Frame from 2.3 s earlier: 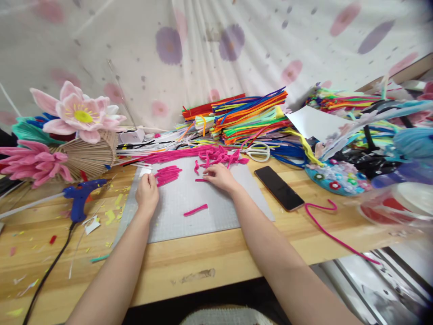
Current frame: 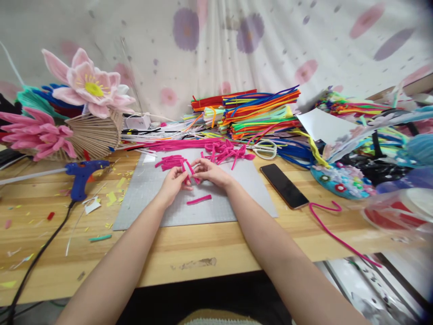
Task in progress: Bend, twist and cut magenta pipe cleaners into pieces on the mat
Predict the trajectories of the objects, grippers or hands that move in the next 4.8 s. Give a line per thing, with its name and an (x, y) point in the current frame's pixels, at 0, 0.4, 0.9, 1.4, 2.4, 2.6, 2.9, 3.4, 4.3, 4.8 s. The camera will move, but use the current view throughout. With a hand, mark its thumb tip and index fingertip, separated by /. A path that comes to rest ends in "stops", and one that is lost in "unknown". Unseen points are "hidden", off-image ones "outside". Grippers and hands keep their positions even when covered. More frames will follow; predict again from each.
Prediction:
short magenta pipe cleaner piece: (187, 172) (188, 175) (190, 173) (184, 173) (191, 169) (193, 168) (196, 168) (195, 169) (191, 173) (189, 166)
short magenta pipe cleaner piece: (194, 174) (193, 179) (195, 166) (191, 169) (195, 167) (198, 165) (201, 164) (198, 165) (192, 169) (188, 164)
left hand: (191, 171)/(186, 173) (193, 172)/(189, 174) (194, 177)/(193, 176) (186, 171)/(183, 171) (188, 171)/(189, 179) (191, 170)/(189, 178) (194, 172)/(192, 180) (200, 167)/(201, 174) (194, 170)/(196, 173) (191, 166)/(193, 168)
right hand: (193, 178)/(193, 168) (191, 178)/(188, 167) (192, 163)/(195, 166) (189, 171)/(193, 172) (193, 162)/(191, 163) (201, 153)/(200, 157) (208, 148)/(206, 153) (201, 149)/(198, 151) (194, 150)/(194, 153) (189, 145)/(189, 146)

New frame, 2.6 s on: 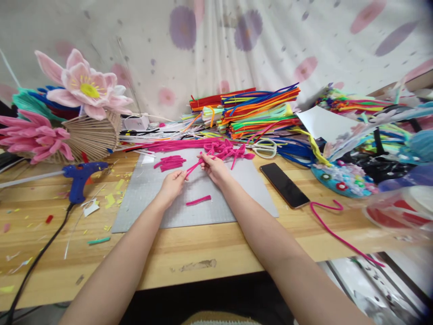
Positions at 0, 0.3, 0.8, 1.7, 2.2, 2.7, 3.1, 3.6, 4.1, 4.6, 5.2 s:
short magenta pipe cleaner piece: (192, 168) (195, 169) (194, 169) (190, 173) (188, 166) (185, 173) (185, 175) (183, 178) (184, 177) (188, 175) (188, 177)
short magenta pipe cleaner piece: (196, 165) (199, 164) (197, 165) (191, 168) (188, 163) (187, 173) (186, 175) (184, 178) hidden hidden hidden
left hand: (189, 170)/(187, 178) (193, 173)/(191, 181) (199, 168)/(200, 174) (193, 171)/(195, 173) (190, 166)/(192, 169) (185, 163)/(189, 165) (187, 168)/(188, 168) (184, 167)/(187, 168) (187, 171)/(188, 170) stops
right hand: (200, 153)/(199, 157) (206, 148)/(205, 153) (199, 149)/(197, 151) (192, 150)/(193, 153) (187, 145)/(188, 147) (184, 145)/(184, 149) (186, 148)/(185, 151) (184, 158)/(187, 155) (187, 166)/(193, 168) stops

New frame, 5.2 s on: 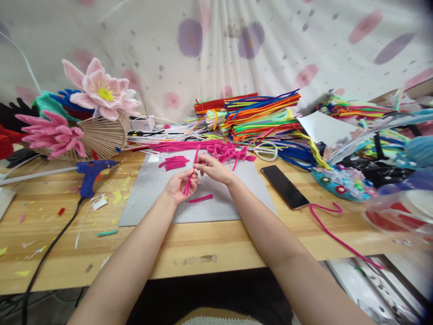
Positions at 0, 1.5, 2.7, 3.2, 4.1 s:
short magenta pipe cleaner piece: (191, 176) (191, 175) (187, 169) (191, 166) (184, 168)
left hand: (194, 172)/(195, 170) (194, 170)/(195, 170) (189, 163)/(186, 164) (196, 172)/(194, 174) (184, 159)/(185, 164)
right hand: (192, 166)/(198, 168) (195, 167)/(200, 167) (188, 165)/(189, 169) (197, 165)/(198, 168) (183, 171)/(182, 176)

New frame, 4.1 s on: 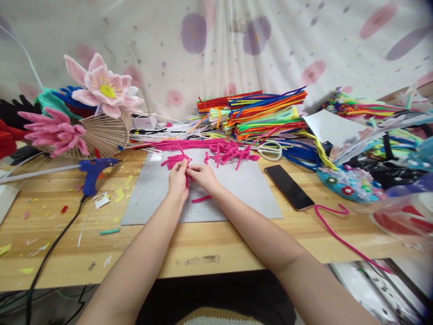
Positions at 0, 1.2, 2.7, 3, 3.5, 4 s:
short magenta pipe cleaner piece: (187, 167) (198, 172) (196, 169) (193, 168) stops
left hand: (187, 158)/(187, 163) (194, 166)/(192, 169) (195, 165)/(191, 167) (185, 160)/(184, 166) (189, 158)/(186, 164) (183, 155)/(189, 161)
right hand: (186, 170)/(184, 175) (200, 172)/(203, 176) (195, 173)/(199, 176) (186, 173)/(192, 176) (186, 171)/(190, 175) (188, 168)/(189, 173)

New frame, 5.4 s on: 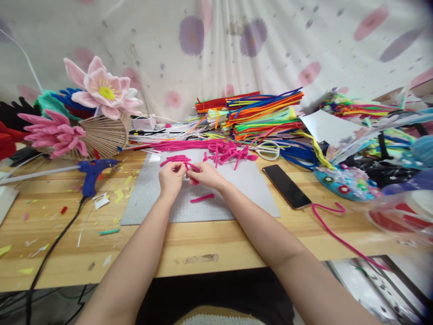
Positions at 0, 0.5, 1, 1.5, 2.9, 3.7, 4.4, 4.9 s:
left hand: (184, 165)/(186, 164) (188, 164)/(188, 163) (187, 161)/(188, 163) (188, 162)/(190, 163) (189, 165)/(191, 165) (187, 161)/(189, 164) (198, 167)/(195, 173) (194, 168)/(194, 173)
right hand: (187, 174)/(190, 179) (188, 163)/(191, 171) (188, 163)/(190, 172) (185, 164)/(186, 172) (186, 174)/(189, 180) (185, 168)/(187, 176) (195, 163)/(194, 163) (190, 162)/(195, 168)

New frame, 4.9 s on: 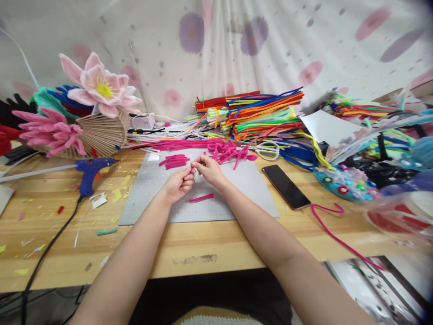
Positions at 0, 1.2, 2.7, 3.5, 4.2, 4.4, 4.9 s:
white-handled scissors: (266, 149) (266, 149) (276, 138) (205, 174) (206, 176) stops
short magenta pipe cleaner piece: (192, 168) (193, 169) (189, 168) (187, 177) (190, 179) (190, 181) (188, 184)
left hand: (193, 167)/(193, 173) (195, 167)/(194, 174) (193, 168)/(191, 170) (197, 173)/(194, 172) (199, 173)/(195, 178) (200, 173)/(196, 179) (198, 177)/(197, 179)
right hand: (189, 162)/(194, 167) (191, 165)/(194, 167) (278, 144)/(282, 139) (206, 185)/(209, 169) (204, 187)/(207, 170) (204, 190)/(206, 172) (203, 188)/(208, 174)

